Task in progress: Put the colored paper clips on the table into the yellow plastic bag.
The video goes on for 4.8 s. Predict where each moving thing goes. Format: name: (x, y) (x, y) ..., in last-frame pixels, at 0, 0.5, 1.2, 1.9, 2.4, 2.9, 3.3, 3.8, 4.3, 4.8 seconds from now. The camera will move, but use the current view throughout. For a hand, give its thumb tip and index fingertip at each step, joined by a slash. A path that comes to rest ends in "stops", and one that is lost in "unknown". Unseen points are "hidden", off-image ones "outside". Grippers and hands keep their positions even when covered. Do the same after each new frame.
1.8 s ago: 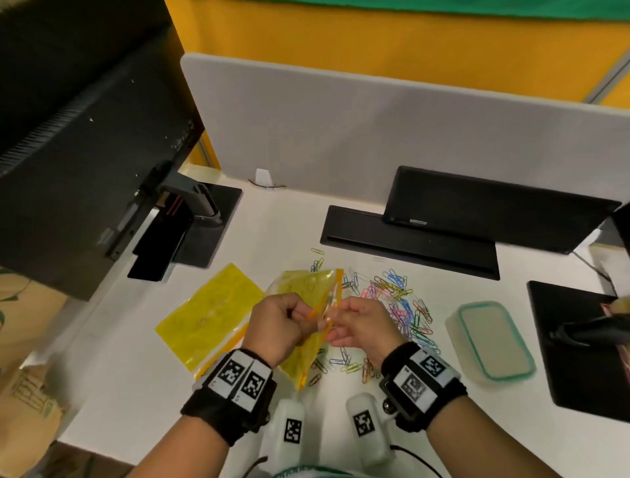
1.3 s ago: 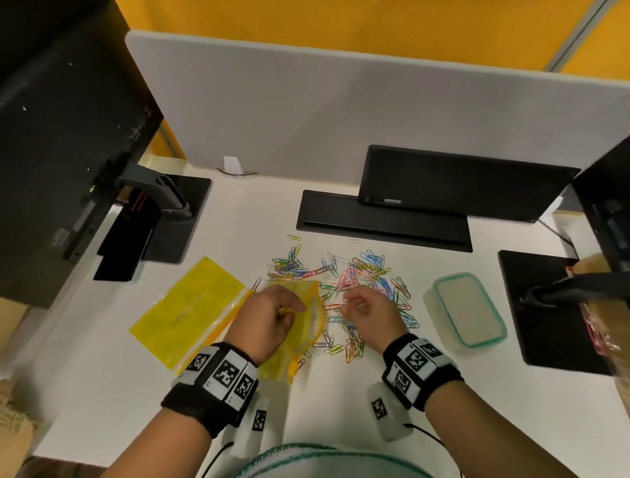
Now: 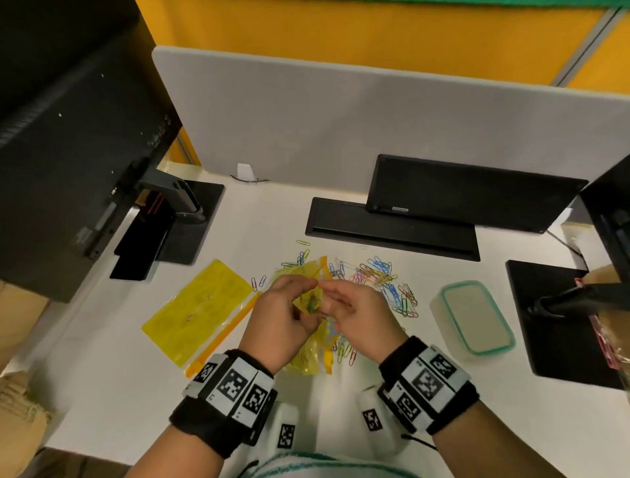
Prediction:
yellow plastic zip bag: (310, 320) (298, 316) (305, 316) (319, 324) (310, 314) (298, 318) (305, 323) (317, 332) (313, 317) (317, 319)
colored paper clips: (377, 283) (377, 283) (359, 306) (352, 322) (354, 305) (353, 303) (356, 302) (367, 283) (354, 300) (354, 304)
left hand: (319, 317)/(322, 283) (290, 313)/(296, 282) (292, 321)/(300, 285) (316, 317)/(323, 283) (300, 313)/(303, 281) (292, 314)/(293, 283) (298, 322)/(303, 286) (310, 318)/(318, 290) (301, 312)/(308, 284) (307, 314)/(311, 284)
right hand: (326, 303)/(316, 282) (390, 424)/(380, 414) (386, 335)/(370, 326) (334, 321)/(330, 306) (387, 324)/(398, 301) (372, 358)/(346, 329) (379, 345)/(372, 343) (316, 315)/(309, 298) (369, 314)/(394, 277) (380, 322)/(368, 320)

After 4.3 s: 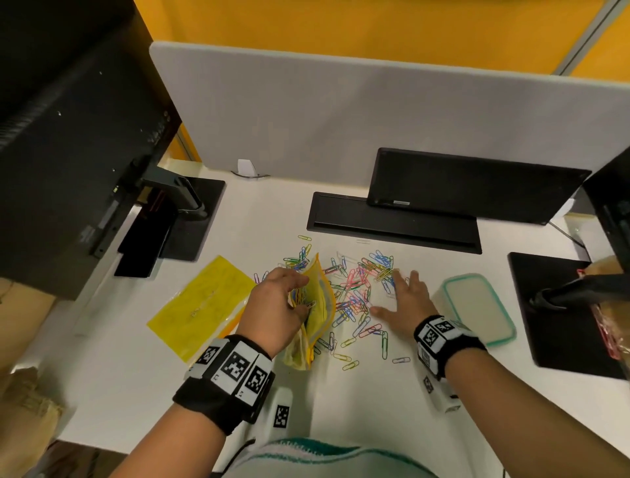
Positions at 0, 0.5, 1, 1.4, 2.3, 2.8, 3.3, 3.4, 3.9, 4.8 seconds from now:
yellow plastic zip bag: (315, 311) (319, 313) (319, 330) (312, 305) (305, 299) (310, 307) (306, 302) (308, 301) (301, 305) (310, 317)
colored paper clips: (356, 294) (356, 298) (324, 295) (350, 302) (342, 313) (337, 324) (347, 316) (347, 316) (330, 313) (315, 289)
left hand: (304, 307)/(310, 279) (310, 308)/(313, 279) (318, 304)/(321, 273) (302, 302)/(306, 269) (297, 297)/(301, 264) (304, 303)/(310, 272) (297, 299)/(303, 263) (299, 297)/(303, 261) (292, 302)/(297, 267) (306, 307)/(313, 276)
right hand: (371, 308)/(396, 271) (382, 316)/(370, 313) (319, 303)/(318, 282) (388, 372)/(365, 305) (366, 312)/(359, 308) (327, 276)/(329, 278) (365, 334)/(373, 303) (382, 374)/(387, 327) (324, 355)/(340, 309) (310, 296)/(305, 282)

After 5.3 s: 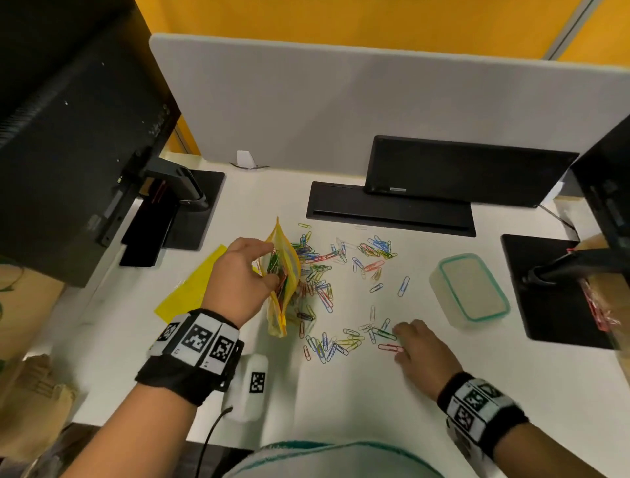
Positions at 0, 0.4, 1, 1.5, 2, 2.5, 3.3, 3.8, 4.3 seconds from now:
yellow plastic zip bag: (282, 277) (261, 305) (261, 324) (278, 325) (283, 321) (299, 304) (294, 309) (288, 305) (296, 299)
colored paper clips: (340, 291) (320, 292) (326, 282) (331, 284) (325, 272) (336, 278) (340, 287) (329, 274) (327, 283)
left hand: (275, 278)/(275, 247) (255, 301)/(256, 271) (253, 324)/(254, 293) (271, 326)/(273, 293) (278, 322)/(278, 289) (296, 305)/(295, 273) (290, 312)/(286, 278) (283, 307)/(281, 274) (293, 301)/(290, 268)
right hand: (400, 351)/(394, 329) (325, 345)/(313, 329) (283, 355)/(275, 321) (326, 334)/(366, 284) (335, 304)/(331, 287) (352, 294)/(346, 290) (349, 344)/(365, 308) (370, 256)/(380, 229) (362, 298)/(348, 290)

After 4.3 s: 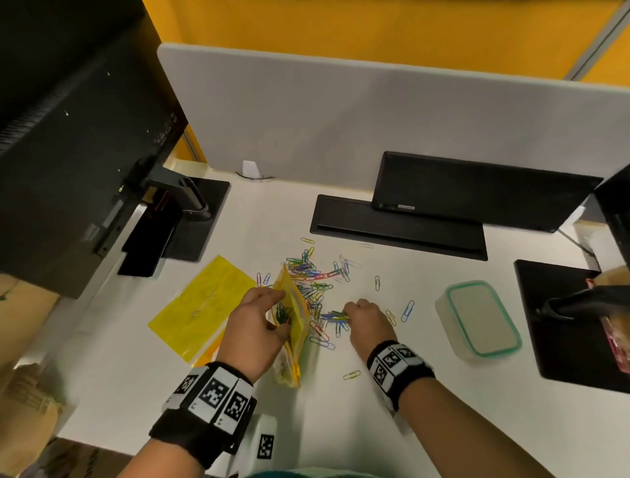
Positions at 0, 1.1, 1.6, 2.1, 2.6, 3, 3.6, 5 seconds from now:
yellow plastic zip bag: (291, 323) (302, 325) (296, 322) (289, 321) (292, 323) (296, 331) (288, 322) (261, 320)
colored paper clips: (327, 304) (333, 297) (325, 302) (320, 300) (324, 293) (310, 295) (314, 288) (314, 288)
left hand: (288, 326)/(287, 290) (294, 325)/(295, 290) (290, 325)/(291, 289) (282, 325)/(281, 290) (285, 325)/(286, 289) (295, 327)/(295, 291) (285, 328)/(285, 288) (256, 330)/(261, 287)
right hand: (363, 321)/(348, 312) (375, 288)/(370, 277) (343, 376)/(347, 329) (328, 343)/(328, 322) (352, 328)/(345, 325) (302, 314)/(304, 303) (378, 273)/(382, 244) (309, 246)/(284, 225)

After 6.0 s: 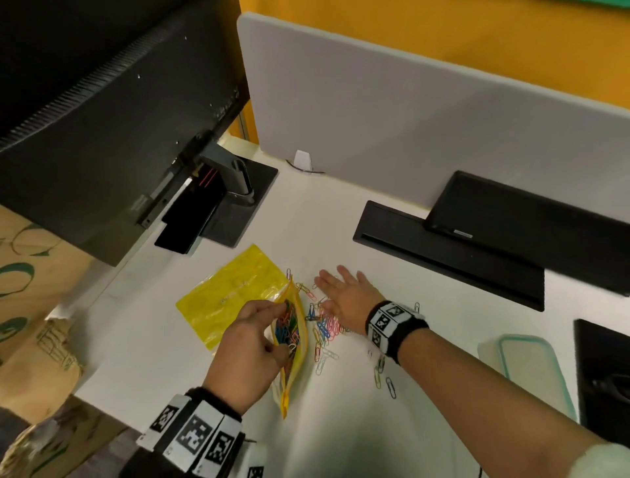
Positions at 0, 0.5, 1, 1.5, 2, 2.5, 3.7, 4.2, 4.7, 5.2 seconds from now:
yellow plastic zip bag: (290, 342) (284, 344) (309, 346) (318, 345) (329, 350) (328, 364) (315, 350) (320, 345) (321, 346) (325, 351)
colored paper clips: (330, 323) (334, 327) (365, 332) (363, 334) (373, 343) (347, 344) (355, 335) (358, 341) (359, 341) (375, 373)
left hand: (287, 347)/(292, 303) (278, 352)/(285, 308) (305, 351)/(311, 308) (319, 348)/(319, 306) (328, 351)/(335, 317) (328, 355)/(335, 321) (305, 351)/(311, 313) (317, 348)/(322, 308) (317, 349)/(323, 309) (327, 356)/(331, 313)
right hand: (327, 303)/(317, 277) (299, 286)/(286, 266) (394, 318)/(385, 284) (372, 373)/(375, 318) (394, 354)/(394, 342) (332, 346)/(341, 328) (377, 341)/(368, 311) (383, 338)/(370, 321) (377, 342)/(375, 334) (355, 348)/(362, 337)

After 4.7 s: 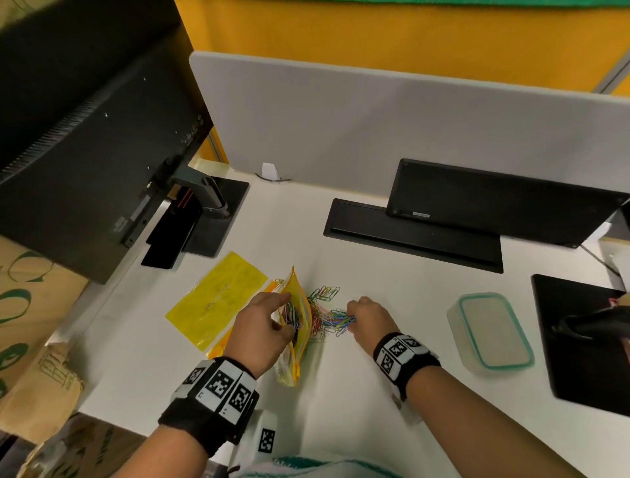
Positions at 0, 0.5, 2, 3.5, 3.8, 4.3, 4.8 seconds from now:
yellow plastic zip bag: (294, 324) (298, 327) (285, 328) (273, 323) (275, 327) stops
colored paper clips: (332, 318) (326, 319) (322, 314) (316, 316) (316, 318) (312, 318) (291, 323)
left hand: (291, 327)/(293, 292) (300, 331)/(300, 294) (280, 332)/(286, 313) (256, 327)/(264, 301) (265, 330)/(268, 302) (277, 331)/(272, 291) (273, 339)/(270, 292)
right hand: (353, 320)/(351, 315) (319, 316)/(323, 306) (351, 322)/(339, 316) (340, 339)/(321, 287) (344, 315)/(336, 307) (345, 307)/(343, 306) (276, 309)/(281, 309)

